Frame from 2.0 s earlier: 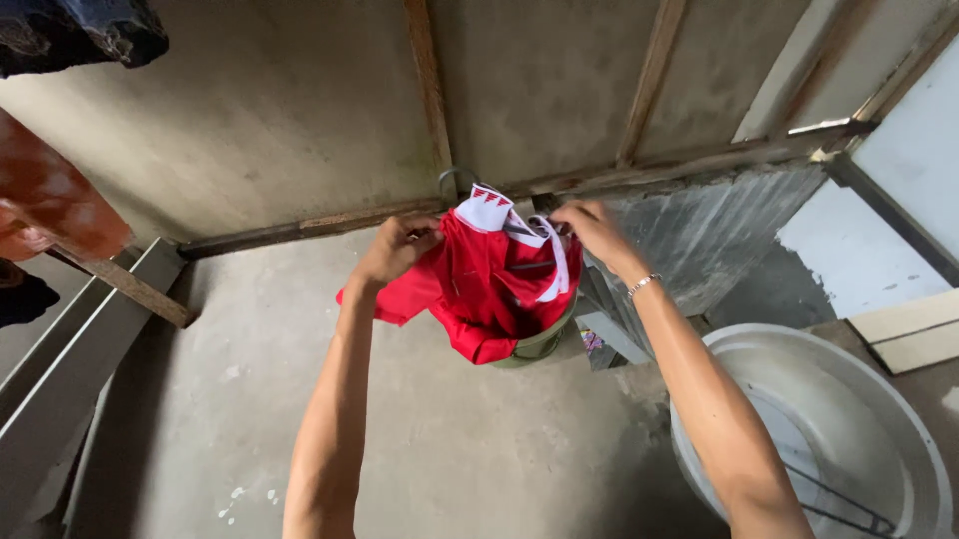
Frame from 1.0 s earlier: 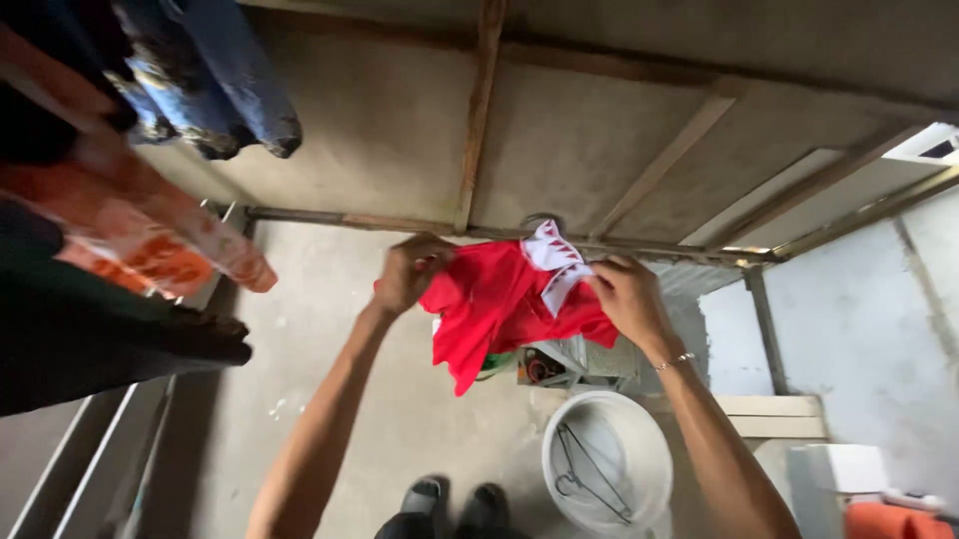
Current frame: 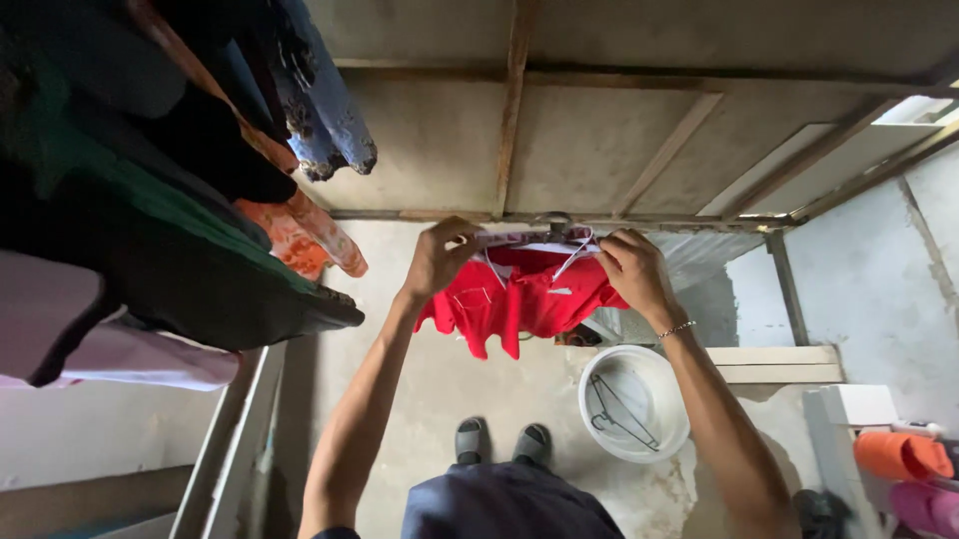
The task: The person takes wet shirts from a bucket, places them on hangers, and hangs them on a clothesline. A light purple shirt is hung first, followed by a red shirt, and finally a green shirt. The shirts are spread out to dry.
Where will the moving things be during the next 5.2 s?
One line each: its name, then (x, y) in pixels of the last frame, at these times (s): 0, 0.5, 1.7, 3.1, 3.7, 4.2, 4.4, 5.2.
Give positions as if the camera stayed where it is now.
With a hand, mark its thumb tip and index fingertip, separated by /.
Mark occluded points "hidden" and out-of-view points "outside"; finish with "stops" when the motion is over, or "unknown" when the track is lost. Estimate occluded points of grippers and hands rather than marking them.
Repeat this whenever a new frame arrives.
red polo shirt with white collar: (517, 295) (517, 302) (514, 286) (512, 291) (540, 301) (539, 303) (538, 311) (531, 306)
black plastic hanger: (551, 226) (532, 225) (511, 215) (570, 231) (578, 232) (589, 239) (582, 241) (553, 229)
left hand: (483, 243)/(488, 234) (485, 260)/(493, 248) (462, 248)/(471, 240) (437, 253)/(440, 243) (471, 250)/(480, 238) (476, 251)/(486, 234) (484, 262)/(494, 238) (490, 258)/(492, 251)
right hand: (596, 253)/(600, 251) (587, 245)/(586, 244) (618, 237)/(616, 231) (602, 225)/(596, 232) (608, 229)/(598, 233) (624, 227)/(614, 230) (617, 231)/(605, 237) (645, 291)/(656, 252)

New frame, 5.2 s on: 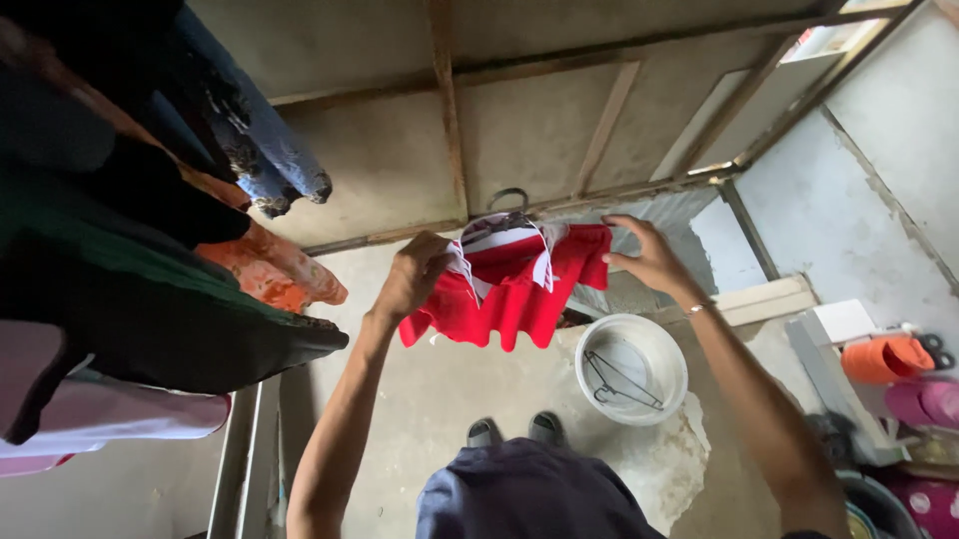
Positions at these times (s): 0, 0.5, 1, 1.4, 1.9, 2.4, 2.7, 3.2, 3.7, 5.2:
red polo shirt with white collar: (503, 295) (520, 295) (527, 302) (548, 311) (621, 297) (703, 257) (723, 210) (717, 126) (750, 60) outside
black plastic hanger: (506, 219) (516, 223) (546, 229) (565, 237) (645, 228) (734, 183) (760, 145) (745, 83) outside outside
left hand: (454, 258)/(454, 251) (462, 259)/(464, 248) (493, 264)/(497, 244) (551, 246)/(552, 237) (610, 243)/(615, 224) (619, 203)/(624, 190) (642, 170)/(650, 156) (637, 99)/(641, 91) outside outside
right hand: (604, 258)/(605, 219) (613, 243)/(612, 221) (582, 248)/(579, 240) (595, 260)/(593, 250) (706, 264)/(707, 262) (803, 218)/(805, 215) (828, 180)/(830, 174) (816, 119)/(811, 111) (880, 19)/(880, 24) outside

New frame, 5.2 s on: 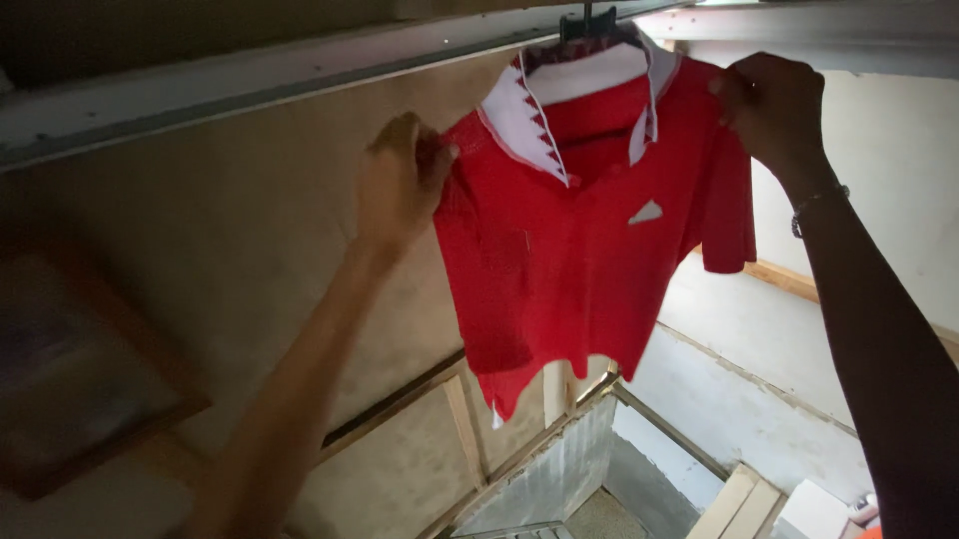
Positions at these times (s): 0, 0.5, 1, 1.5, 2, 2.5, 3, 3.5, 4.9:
red polo shirt with white collar: (577, 232) (577, 301) (575, 284) (591, 373) hidden hidden hidden hidden hidden
black plastic hanger: (589, 30) (597, 63) hidden hidden hidden hidden hidden hidden hidden
green shirt with yellow patch: (524, 537) (524, 537) (524, 537) (524, 537) (524, 537) (524, 537) (524, 537) (524, 537) outside
left hand: (449, 146)/(434, 148) (446, 180)/(444, 185) (453, 341)/(441, 352) (535, 521)/(536, 511) outside outside outside outside outside
right hand: (719, 79)/(721, 95) (717, 122)/(703, 111) (722, 274)/(725, 258) (779, 474)/(771, 460) outside outside outside outside outside

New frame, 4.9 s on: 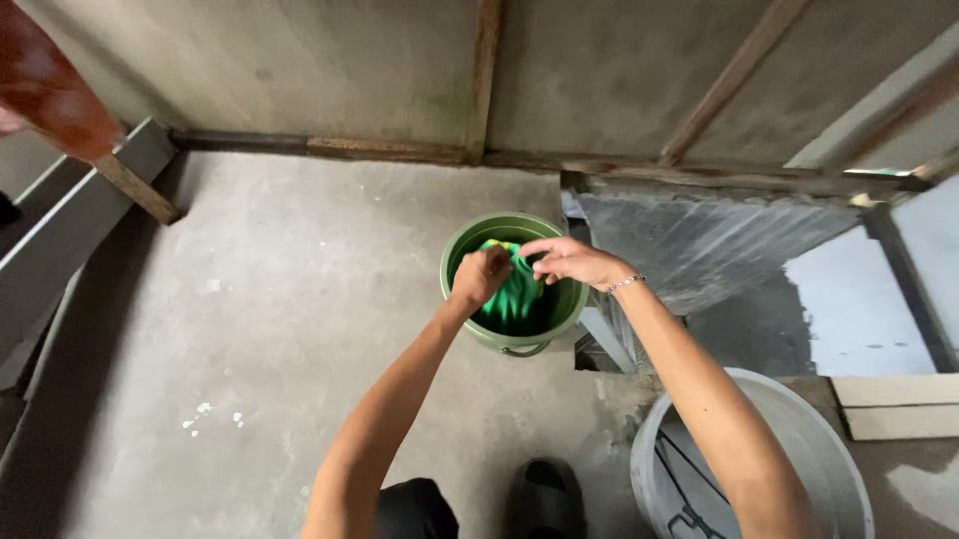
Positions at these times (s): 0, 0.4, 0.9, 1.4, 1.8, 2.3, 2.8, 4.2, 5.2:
green shirt with yellow patch: (512, 292) (553, 296) (571, 330) (556, 355) (517, 361) (482, 346) (517, 413) (619, 354) (636, 321)
left hand: (510, 268)/(507, 260) (568, 207)/(565, 201) (498, 212)/(499, 205) (490, 306)/(489, 287) (497, 275)/(490, 275) (455, 218)/(456, 230) (504, 291)/(494, 269) (439, 221)/(436, 216) (539, 239)/(526, 238)
right hand: (536, 269)/(520, 251) (565, 254)/(574, 222) (534, 263)/(527, 263) (533, 215)/(536, 223) (535, 219)/(534, 230) (487, 257)/(491, 255) (516, 218)/(511, 220) (539, 200)/(542, 214) (540, 248)/(528, 207)

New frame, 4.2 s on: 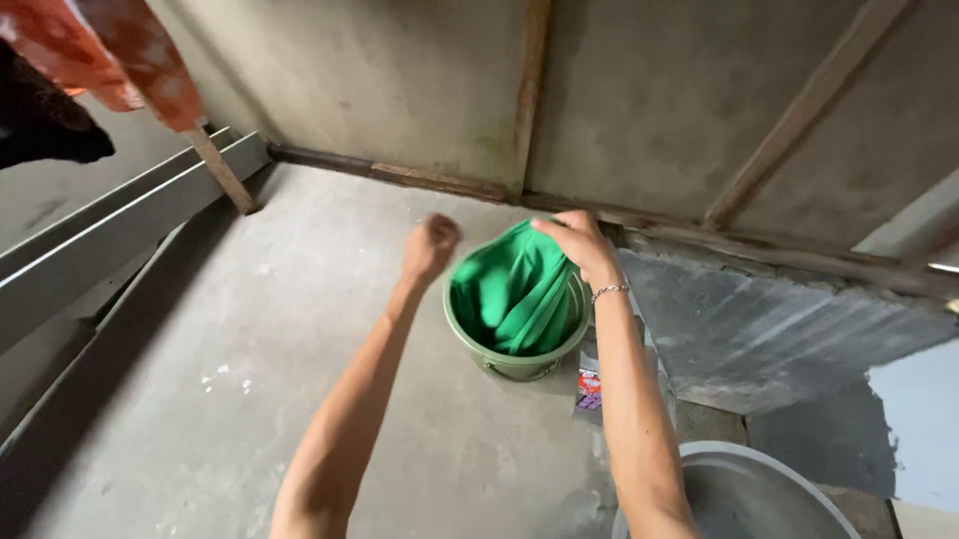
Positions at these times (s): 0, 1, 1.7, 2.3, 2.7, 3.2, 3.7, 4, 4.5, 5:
green shirt with yellow patch: (520, 292) (534, 281) (512, 268) (509, 263) (531, 267) (550, 279) (512, 277) (517, 277) (547, 283) (549, 289)
left hand: (456, 231)/(456, 228) (540, 259)/(529, 257) (508, 178)/(506, 198) (482, 160)/(484, 173) (487, 192)/(486, 190) (548, 252)/(546, 249) (534, 202)/(530, 215) (532, 197)/(526, 212) (529, 266)/(534, 260) (546, 266)/(545, 269)
right hand: (540, 222)/(543, 235) (533, 262)/(531, 227) (600, 243)/(600, 233) (538, 256)/(541, 266) (594, 212)/(595, 210) (587, 217)/(589, 220) (505, 279)/(524, 284) (531, 259)/(550, 265) (597, 225)/(602, 222) (580, 233)/(586, 227)

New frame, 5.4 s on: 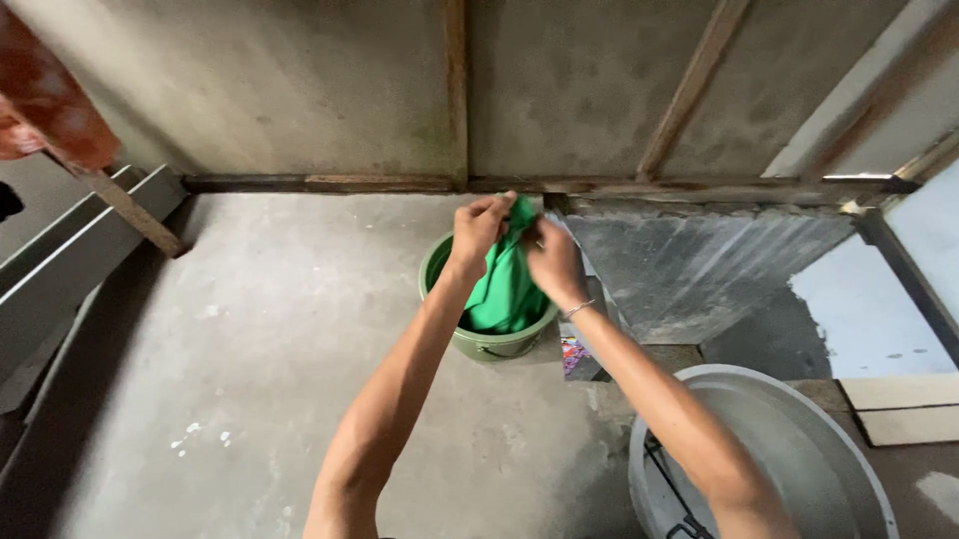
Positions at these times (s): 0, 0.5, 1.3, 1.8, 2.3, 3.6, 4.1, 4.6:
green shirt with yellow patch: (503, 280) (536, 268) (491, 277) (476, 275) (501, 252) (477, 275) (483, 274) (484, 267)
left hand: (512, 197)/(510, 209) (524, 266)/(518, 259) (457, 214)/(454, 223) (434, 203)/(435, 212) (422, 204)/(424, 211) (471, 203)/(469, 210) (456, 200)/(450, 201) (436, 185)/(444, 190)
right hand: (523, 237)/(522, 231) (568, 184)/(565, 184) (548, 228)/(552, 233) (514, 262)/(513, 265) (581, 178)/(582, 177) (492, 280)/(500, 285) (523, 252)/(525, 258) (528, 244)/(532, 232)

